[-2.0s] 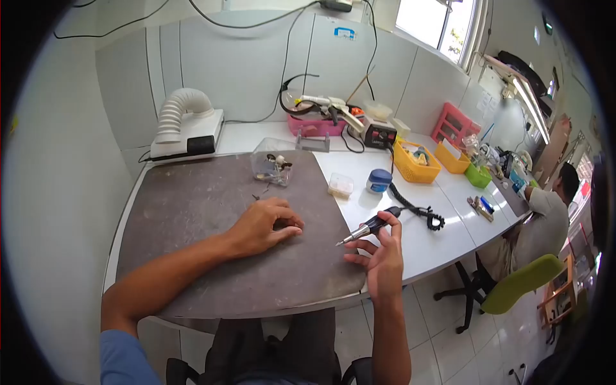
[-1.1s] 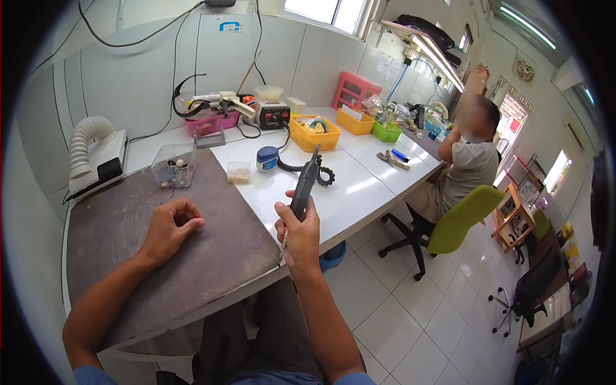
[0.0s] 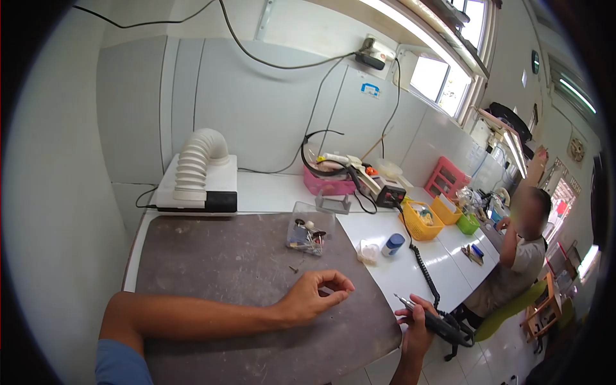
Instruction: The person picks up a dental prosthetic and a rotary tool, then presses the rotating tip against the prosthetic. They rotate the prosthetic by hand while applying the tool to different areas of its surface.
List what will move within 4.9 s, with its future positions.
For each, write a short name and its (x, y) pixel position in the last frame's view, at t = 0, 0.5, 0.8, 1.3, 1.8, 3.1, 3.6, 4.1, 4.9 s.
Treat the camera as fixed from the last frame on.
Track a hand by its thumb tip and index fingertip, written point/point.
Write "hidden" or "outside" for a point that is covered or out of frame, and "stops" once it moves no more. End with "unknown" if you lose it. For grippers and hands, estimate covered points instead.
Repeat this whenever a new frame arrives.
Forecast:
black and silver rotary tool: (431, 321) (385, 288) (341, 280) (333, 278) (339, 287) stops
left hand: (346, 294)/(348, 291) (294, 265)/(299, 262) (294, 267)/(300, 264) (297, 274)/(303, 268) stops
right hand: (419, 306)/(413, 297) (352, 282)/(357, 264) (310, 280)/(317, 259) (312, 278)/(320, 260) (309, 289)/(318, 267) (307, 289)/(315, 270) stops

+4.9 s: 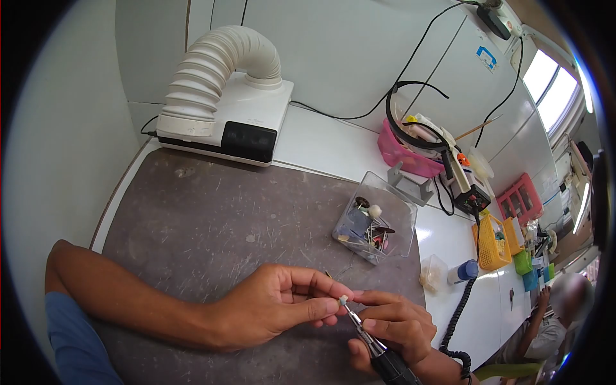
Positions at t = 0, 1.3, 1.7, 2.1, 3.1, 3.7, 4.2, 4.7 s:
right hand: (344, 336)/(368, 321) (344, 335)/(369, 317) (350, 330)/(377, 311) (345, 336)/(370, 319) unknown

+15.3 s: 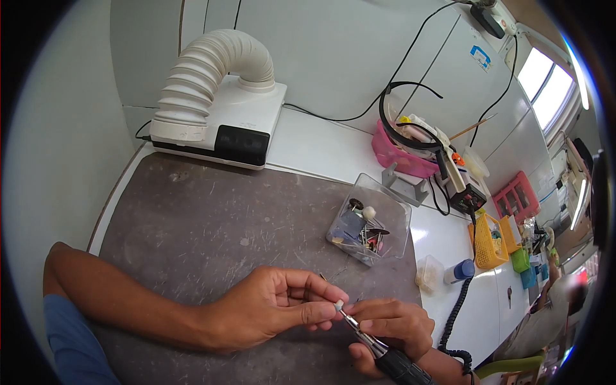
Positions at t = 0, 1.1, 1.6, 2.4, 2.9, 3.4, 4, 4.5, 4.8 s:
black and silver rotary tool: (390, 362) (394, 358) (393, 358) (393, 358) (391, 360) (404, 351) (391, 349) (387, 352) (385, 355)
small ivory dental prosthetic: (339, 305) (338, 307) (338, 308) (338, 307) (338, 306) (337, 305) (343, 316) stops
left hand: (332, 311)/(343, 300) (331, 313)/(344, 301) (333, 312)/(343, 302) (334, 314)/(343, 302) (334, 311)/(342, 302) (331, 310)/(343, 298) (332, 316)/(342, 310) stops
right hand: (346, 342)/(367, 322) (348, 337)/(372, 319) (348, 337)/(369, 319) (348, 339)/(369, 318) (347, 340)/(368, 322) (356, 331)/(379, 308) (339, 321)/(359, 308) (333, 327)/(352, 313) (334, 327)/(350, 317)

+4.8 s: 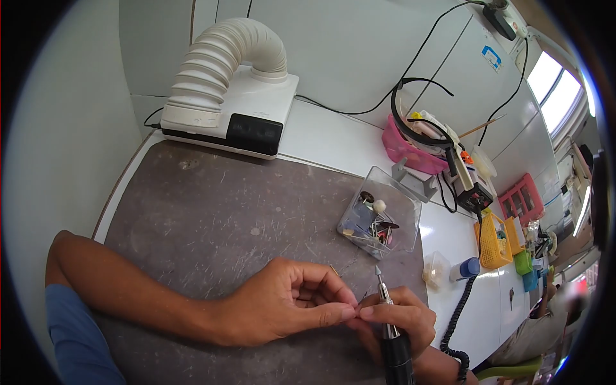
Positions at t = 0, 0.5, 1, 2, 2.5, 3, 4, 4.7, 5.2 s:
black and silver rotary tool: (395, 348) (422, 339) (418, 355) (416, 353) stops
small ivory dental prosthetic: (356, 312) (347, 299) (349, 303) stops
left hand: (344, 314)/(351, 306) (344, 301)/(354, 294) (346, 309)/(355, 300) (342, 302)/(355, 295) (343, 302)/(353, 296) (344, 306)/(353, 299) (339, 309)/(353, 302) (343, 307)/(355, 299) (344, 306)/(354, 299)
right hand: (344, 320)/(362, 309) (374, 322)/(389, 292) (371, 334)/(392, 312) (379, 343)/(392, 319) (376, 339)/(387, 317) (375, 340)/(387, 317) (369, 344)/(385, 319) (373, 341)/(386, 317) (376, 340)/(387, 318)

